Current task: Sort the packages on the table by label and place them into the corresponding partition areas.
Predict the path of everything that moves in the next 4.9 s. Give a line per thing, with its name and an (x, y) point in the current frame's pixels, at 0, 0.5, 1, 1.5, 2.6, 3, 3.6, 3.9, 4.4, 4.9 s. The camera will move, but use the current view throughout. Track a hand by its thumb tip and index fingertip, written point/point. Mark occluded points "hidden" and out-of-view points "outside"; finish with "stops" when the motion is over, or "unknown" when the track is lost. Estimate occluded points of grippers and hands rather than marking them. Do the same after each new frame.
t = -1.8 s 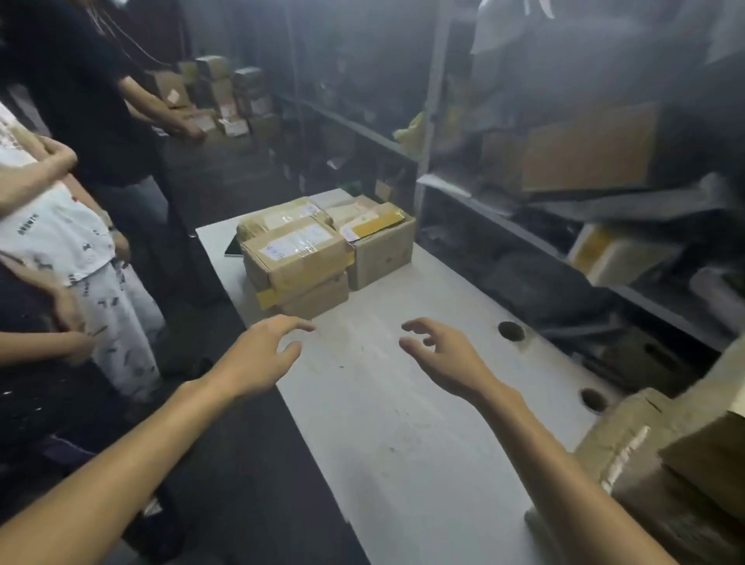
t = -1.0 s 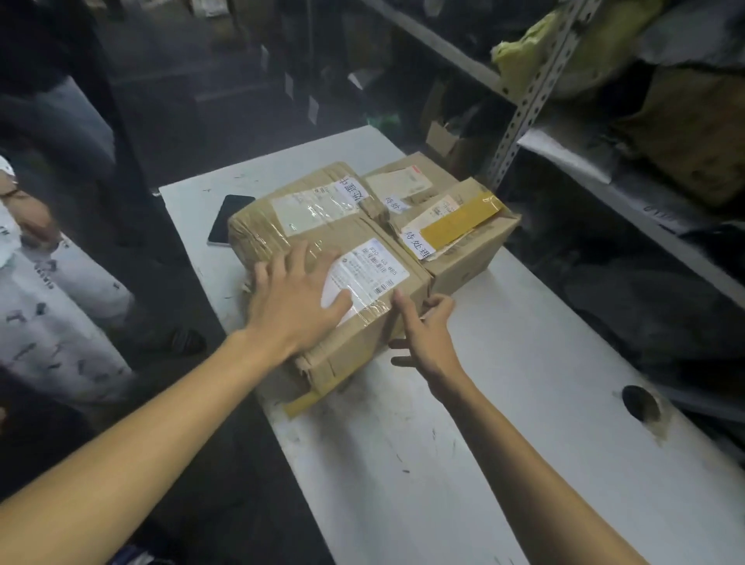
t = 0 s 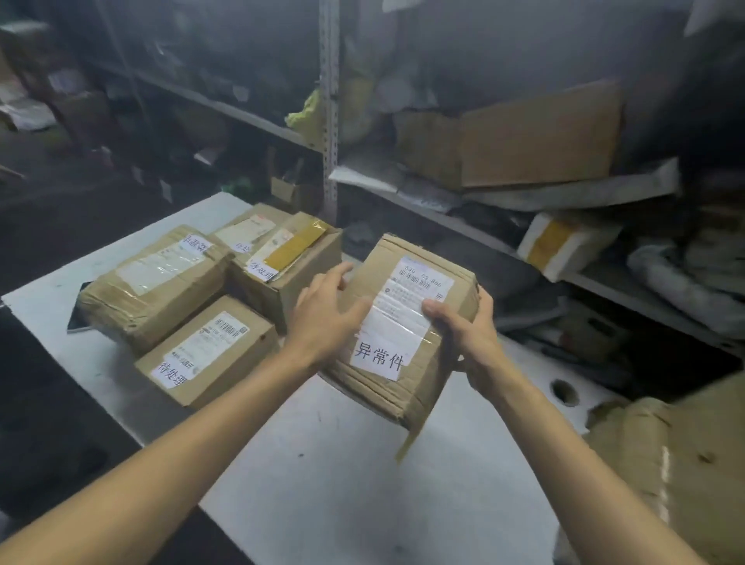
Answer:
cardboard box labeled 异常件: (398, 326) (574, 373) (636, 507) outside hidden hidden hidden hidden hidden hidden
left hand: (370, 295)/(354, 261) (553, 349)/(539, 319) (609, 457)/(598, 415) outside unknown
right hand: (422, 300)/(463, 284) (590, 324)/(598, 298) (655, 414)/(654, 371) outside unknown

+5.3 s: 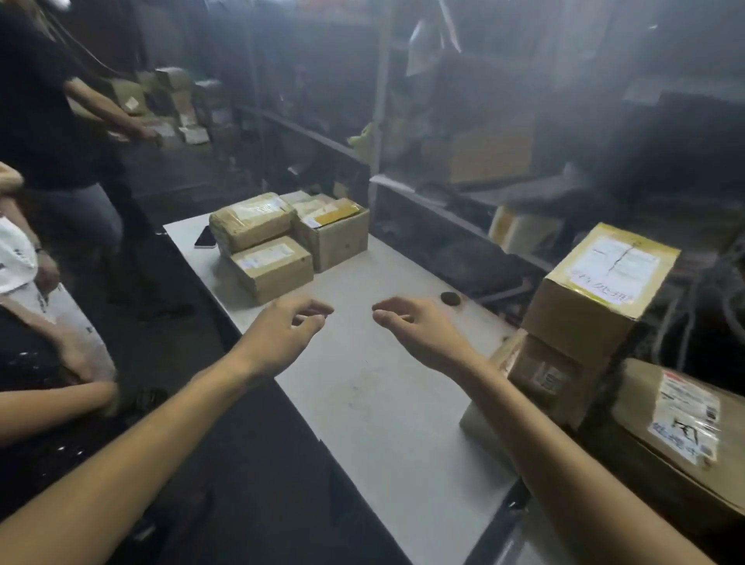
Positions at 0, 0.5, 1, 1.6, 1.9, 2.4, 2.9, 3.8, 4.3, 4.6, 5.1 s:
small plain box labeled 待处理: (271, 269) (271, 269) (273, 267) (302, 284) (320, 287) (362, 282) (417, 280) (443, 436) (456, 473) (461, 488) (463, 482)
left hand: (324, 312)/(339, 307) (288, 253)/(297, 252) (282, 261)/(277, 245) (303, 267)/(289, 255) (322, 270)/(312, 256) (363, 259)/(355, 244) (416, 253)/(423, 259) (455, 392)/(453, 405) (472, 430)/(469, 442) (471, 440)/(464, 436) (463, 439)/(459, 426)
right hand: (376, 308)/(371, 309) (316, 250)/(314, 256) (297, 256)/(316, 259) (312, 257)/(332, 263) (329, 260)/(339, 270) (377, 265)/(388, 261) (442, 264)/(452, 259) (474, 409)/(503, 428) (479, 448)/(506, 469) (481, 462)/(491, 472) (479, 444)/(531, 463)

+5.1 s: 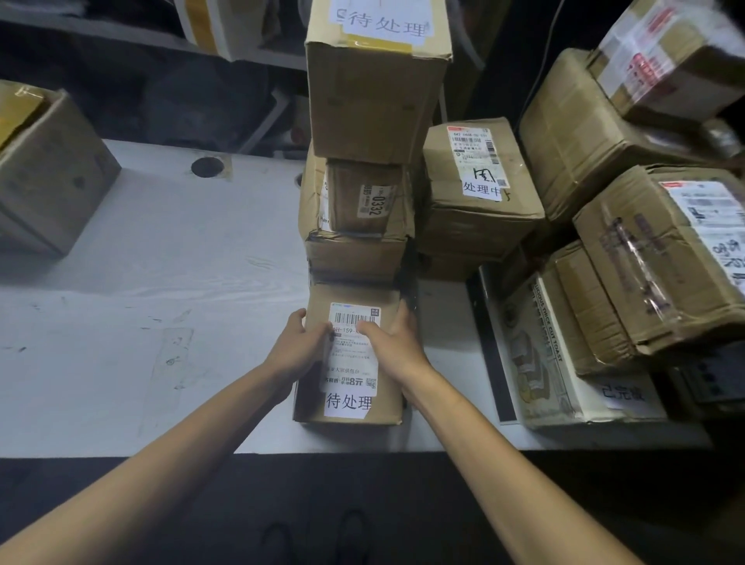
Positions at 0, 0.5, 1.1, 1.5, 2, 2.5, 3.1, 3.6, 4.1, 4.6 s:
box with yellow tape strip labeled 待处理: (49, 165) (49, 165) (49, 165) (49, 165) (31, 162) (28, 117) (103, 233) (201, 327) (364, 347) (365, 344)
left hand: (328, 321)/(315, 308) (223, 283)/(248, 277) outside outside outside outside (25, 215)/(26, 185) (134, 310)/(123, 279) (316, 325)/(320, 304) (320, 315)/(318, 287)
right hand: (346, 316)/(393, 291) (266, 268)/(258, 277) outside/(1, 200) outside/(12, 158) outside/(55, 140) (29, 128)/(57, 96) (108, 245)/(131, 190) (226, 339)/(256, 286) (394, 341)/(400, 301) (395, 333)/(409, 297)

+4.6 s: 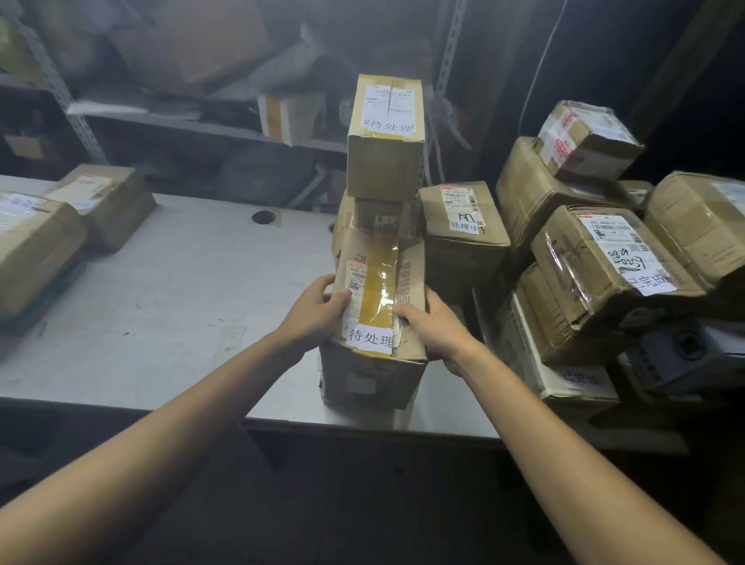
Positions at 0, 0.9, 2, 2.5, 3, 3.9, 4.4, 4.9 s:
worn clear-taped box labeled 处理中: (35, 250) (35, 250) (12, 258) (30, 244) (98, 200) (171, 205) (208, 292) (231, 253)
left hand: (347, 283)/(346, 273) outside outside outside (32, 172)/(36, 176) (72, 189)/(90, 170) (131, 236)/(167, 181) (184, 225)/(197, 201)
right hand: (394, 302)/(406, 286) (47, 244)/(56, 247) outside/(31, 244) (10, 204)/(51, 230) (90, 170)/(106, 174) (214, 166)/(287, 168) (201, 246)/(220, 244) (245, 209)/(262, 215)

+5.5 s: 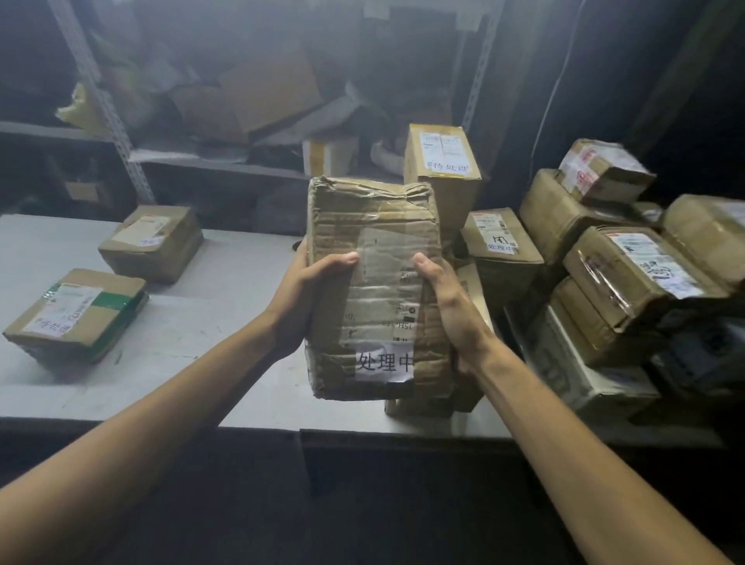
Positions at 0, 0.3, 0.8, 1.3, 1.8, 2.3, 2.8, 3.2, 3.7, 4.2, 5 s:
worn clear-taped box labeled 处理中: (377, 289) (468, 286) (625, 299) (623, 287) (576, 322) (531, 351) (518, 351) (526, 348) (525, 360) stops
left hand: (356, 260)/(357, 242) (445, 254)/(429, 230) (616, 275)/(557, 238) (610, 275)/(557, 220) (575, 313)/(522, 267) (535, 348)/(504, 305) (527, 378)/(502, 328) (533, 376)/(512, 322) (541, 268)/(523, 231) (239, 263)/(240, 267) (72, 291)/(80, 293)
right hand: (413, 255)/(404, 255) (503, 255)/(478, 258) (630, 271)/(588, 277) (626, 256)/(605, 257) (558, 294)/(577, 272) (519, 336)/(530, 309) (520, 363)/(503, 326) (519, 349)/(508, 322) (533, 257)/(520, 245) (288, 253)/(283, 252) (133, 273)/(135, 276)

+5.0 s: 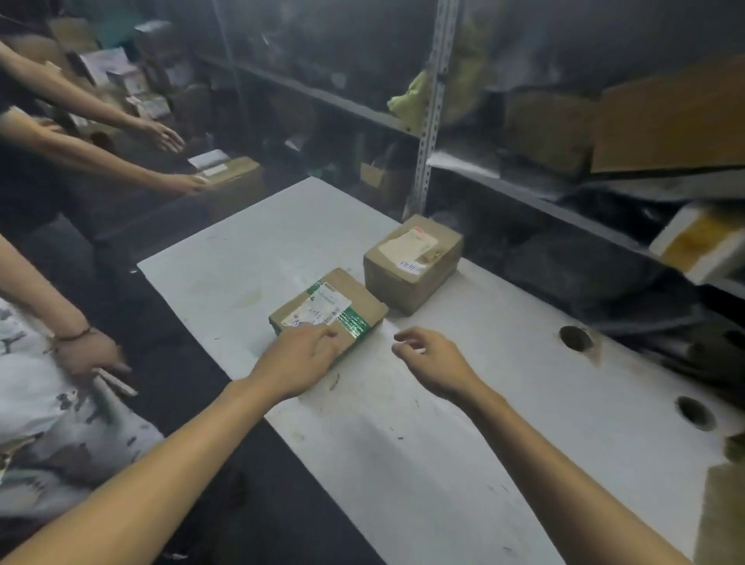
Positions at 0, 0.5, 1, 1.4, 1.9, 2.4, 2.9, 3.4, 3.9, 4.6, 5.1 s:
box with green tape labeled 待处理: (329, 312) (337, 327) (377, 347) (470, 367) (666, 355) outside outside outside outside outside outside
left hand: (333, 337)/(337, 332) (320, 307)/(303, 283) (355, 306)/(340, 313) (455, 323)/(445, 332) (652, 323)/(652, 288) outside outside unknown
right hand: (395, 344)/(393, 338) (349, 326)/(360, 329) (391, 331)/(412, 326) (500, 353)/(523, 348) (730, 356)/outside outside unknown

